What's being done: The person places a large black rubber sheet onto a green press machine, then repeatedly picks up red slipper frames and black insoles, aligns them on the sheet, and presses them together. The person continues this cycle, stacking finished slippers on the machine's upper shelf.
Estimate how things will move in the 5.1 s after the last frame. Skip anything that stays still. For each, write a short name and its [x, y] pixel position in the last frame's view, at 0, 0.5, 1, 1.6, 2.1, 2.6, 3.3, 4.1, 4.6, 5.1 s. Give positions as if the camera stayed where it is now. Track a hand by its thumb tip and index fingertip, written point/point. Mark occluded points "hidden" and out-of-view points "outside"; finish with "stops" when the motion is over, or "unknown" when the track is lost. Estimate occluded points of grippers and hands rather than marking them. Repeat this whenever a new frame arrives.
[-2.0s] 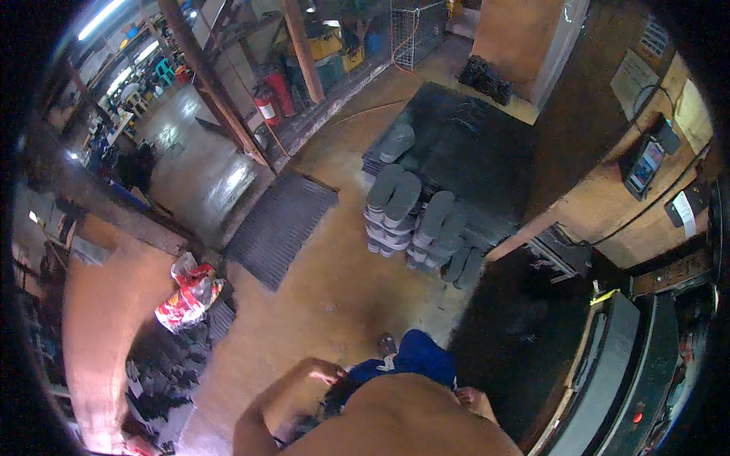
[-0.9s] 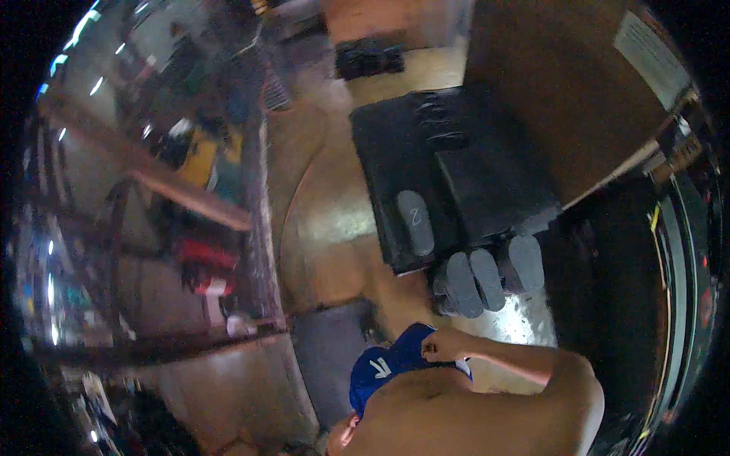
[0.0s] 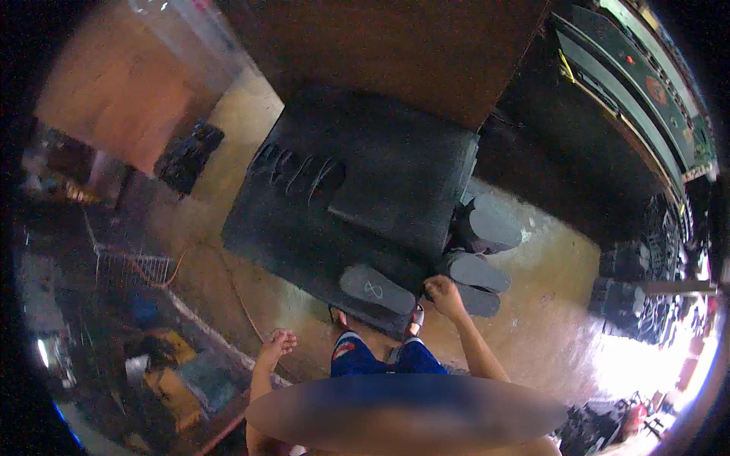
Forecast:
large black rubber sheet: [371, 171] [382, 170] [381, 154] [334, 180] [316, 158] [311, 152] [228, 119] outside outside [648, 374]
left hand: [284, 332]/[289, 333] [344, 195]/[334, 193] unknown
right hand: [428, 286]/[428, 283] [450, 200]/[469, 204] [389, 188]/[393, 176] [339, 237]/[330, 218] [389, 194]/[393, 180] [402, 200]/[410, 198] [434, 149]/[442, 155] [611, 437]/[611, 429] outside [641, 399]/[645, 396]

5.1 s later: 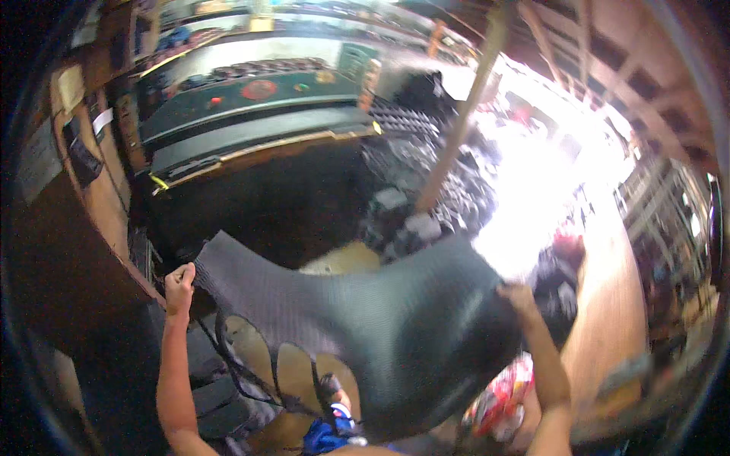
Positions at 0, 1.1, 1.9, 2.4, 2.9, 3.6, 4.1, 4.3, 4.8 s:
large black rubber sheet: [371, 325] [264, 147] [261, 138] [263, 141] [262, 161] [258, 126] [260, 146] [259, 148] [258, 141]
left hand: [190, 262]/[190, 282] [173, 181]/[176, 187] [172, 160]/[173, 168] [192, 189]/[186, 193] [202, 213]/[198, 228] [173, 129]/[179, 135] [178, 188]/[178, 205] [179, 185]/[178, 203] [172, 160]/[171, 174]
right hand: [498, 283]/[499, 273] [348, 132]/[351, 133] [338, 128]/[343, 128] [346, 139]/[356, 135] [356, 152]/[359, 158] [341, 141]/[344, 149] [348, 140]/[352, 145] [347, 142]/[350, 148] [337, 138]/[347, 143]

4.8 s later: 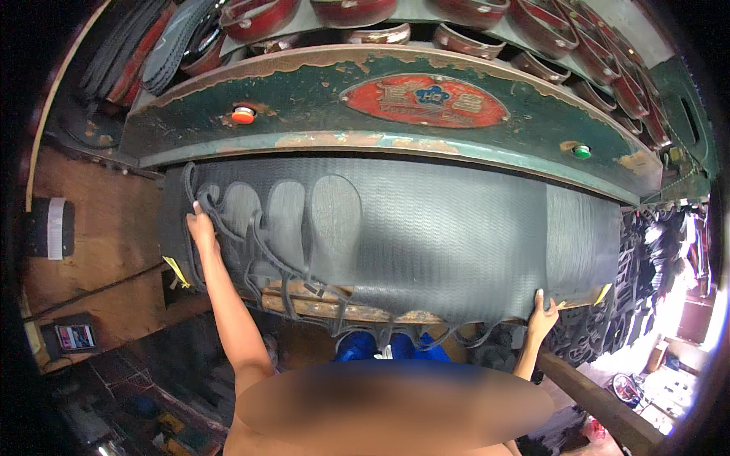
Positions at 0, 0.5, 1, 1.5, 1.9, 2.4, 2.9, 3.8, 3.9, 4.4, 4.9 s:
large black rubber sheet: [376, 237] [358, 224] [356, 218] [356, 224] [357, 226] [352, 227] [348, 225] [352, 214] stops
left hand: [194, 202]/[201, 211] [198, 258]/[209, 265] [225, 255]/[207, 250] [348, 262]/[324, 238] [336, 262]/[322, 243] [336, 267]/[325, 250] [337, 265]/[327, 248] [342, 261]/[330, 244] [341, 262]/[330, 246] [354, 242]/[340, 224] [359, 220]/[347, 213]
right hand: [541, 291]/[547, 296] [531, 242]/[539, 245] [516, 264]/[531, 258] [499, 282]/[531, 261] [503, 283]/[534, 269] [503, 287]/[527, 274] [389, 282]/[401, 239] [383, 314]/[401, 293] [384, 314]/[401, 293] [385, 284]/[395, 262] [374, 247]/[389, 212]

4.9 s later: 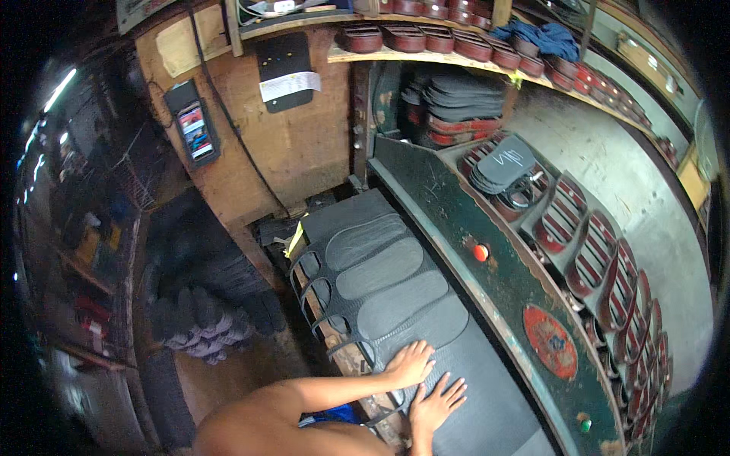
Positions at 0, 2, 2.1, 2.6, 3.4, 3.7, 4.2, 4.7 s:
red sole-shaped cutting die: [639, 317] [639, 317] [639, 317] [636, 335] [447, 380] [439, 373] [446, 369] [454, 367]
left hand: [432, 363]/[430, 352] [620, 295]/[622, 277] [626, 309]/[628, 286] [614, 382]/[630, 341] [430, 397]/[450, 385] [449, 379]/[451, 370] [449, 358]/[452, 364] [466, 359]/[465, 361]
right hand: [422, 385]/[450, 377] [401, 445]/[410, 446] [400, 444]/[410, 446] [403, 442]/[411, 448] [404, 452]/[407, 455] [447, 427]/[449, 427] [452, 430]/[454, 432] [457, 429]/[459, 434]

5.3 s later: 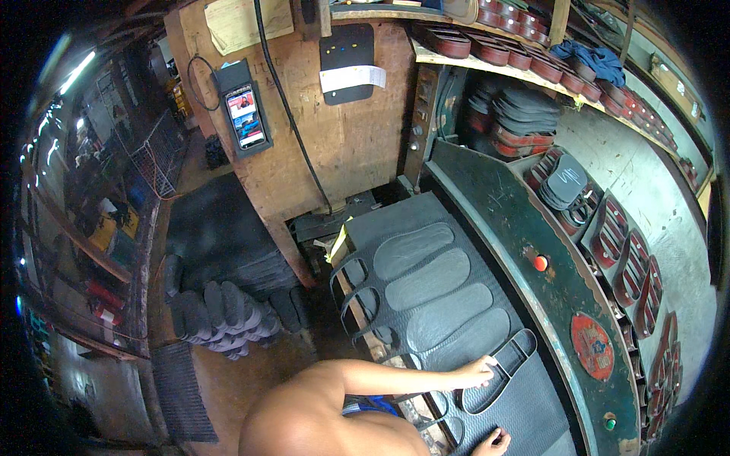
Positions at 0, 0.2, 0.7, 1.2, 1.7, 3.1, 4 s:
red sole-shaped cutting die: [498, 372] [499, 372] [489, 369] [494, 375] [489, 368] [521, 367] [521, 367]
left hand: [491, 375]/[495, 366] [479, 369]/[487, 356] [438, 386]/[456, 367] [444, 389]/[469, 368] [441, 380]/[461, 360] [520, 217]/[512, 194] [491, 215]/[477, 192]
right hand: [500, 429]/[499, 433] [500, 429]/[499, 434] [460, 424]/[485, 406] [460, 420]/[482, 411] [453, 418]/[486, 393] [631, 414]/[648, 414] [631, 419]/[646, 417]

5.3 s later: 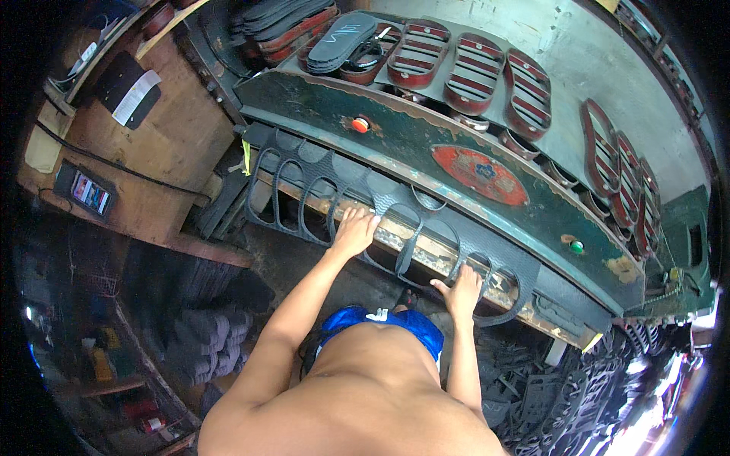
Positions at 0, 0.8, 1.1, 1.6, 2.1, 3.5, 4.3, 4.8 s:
red sole-shaped cutting die: [428, 198] [428, 198] [428, 198] [428, 198] [405, 244] [389, 282] [458, 279] [440, 249]
black cut rubber sole: hidden hidden hidden hidden [401, 255] [371, 277] [460, 49] [453, 48]
sliding press table with gray mat: [411, 228] [427, 222] [433, 221] [419, 252] [418, 273] stops
left hand: [376, 219]/[371, 218] [385, 206]/[378, 206] [385, 205]/[380, 205] [361, 262]/[352, 258] [361, 242]/[364, 267] [350, 323]/[357, 287] [426, 80]/[431, 93] [393, 300]/[395, 281]
right hand: [436, 282]/[463, 267] [442, 265]/[467, 251] [442, 265]/[469, 249] [424, 316]/[446, 310] [373, 298]/[376, 288] [365, 305]/[403, 267] [430, 314]/[463, 273] [419, 279]/[439, 244]

